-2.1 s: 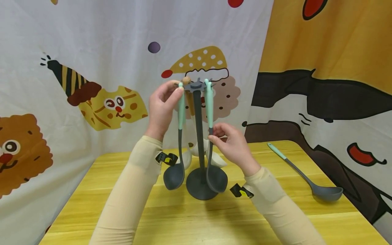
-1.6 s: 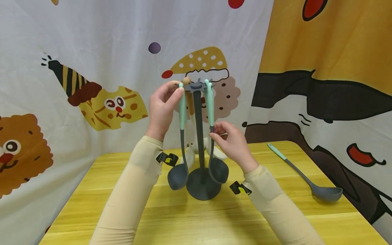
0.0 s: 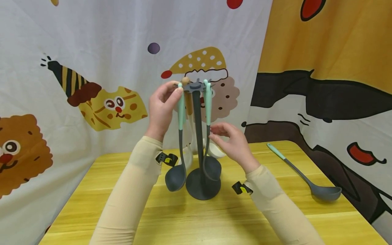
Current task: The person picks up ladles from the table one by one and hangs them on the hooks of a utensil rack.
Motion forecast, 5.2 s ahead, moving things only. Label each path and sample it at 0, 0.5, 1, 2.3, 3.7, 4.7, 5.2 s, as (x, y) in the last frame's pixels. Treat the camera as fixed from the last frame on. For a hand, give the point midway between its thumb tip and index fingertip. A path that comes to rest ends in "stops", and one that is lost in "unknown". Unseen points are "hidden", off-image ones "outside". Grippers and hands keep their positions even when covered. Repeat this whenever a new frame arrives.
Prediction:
right hand: (212, 133) (217, 135) (220, 141) unknown

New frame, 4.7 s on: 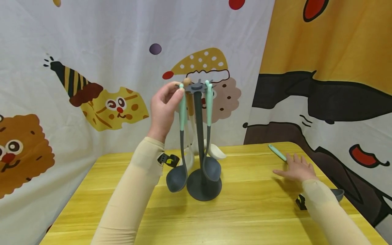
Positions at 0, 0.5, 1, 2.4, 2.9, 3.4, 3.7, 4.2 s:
gray ladle with mint handle: (301, 174) (301, 173) (301, 174) (298, 175) (292, 173) (281, 165) (276, 162) (270, 159)
right hand: (284, 164) (292, 167) (297, 172) (300, 176) (293, 174) (284, 168) (279, 165) (271, 161)

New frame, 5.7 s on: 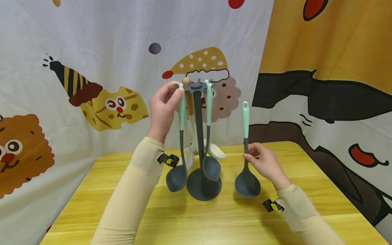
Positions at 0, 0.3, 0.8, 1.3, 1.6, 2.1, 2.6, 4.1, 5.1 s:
gray ladle with mint handle: (246, 154) (239, 155) (228, 161) (218, 166) (213, 166) (209, 160) (207, 151) (201, 148) (203, 146)
right hand: (248, 154) (241, 157) (228, 163) (218, 169) (213, 169) (209, 164) (207, 155) (201, 151) (206, 149)

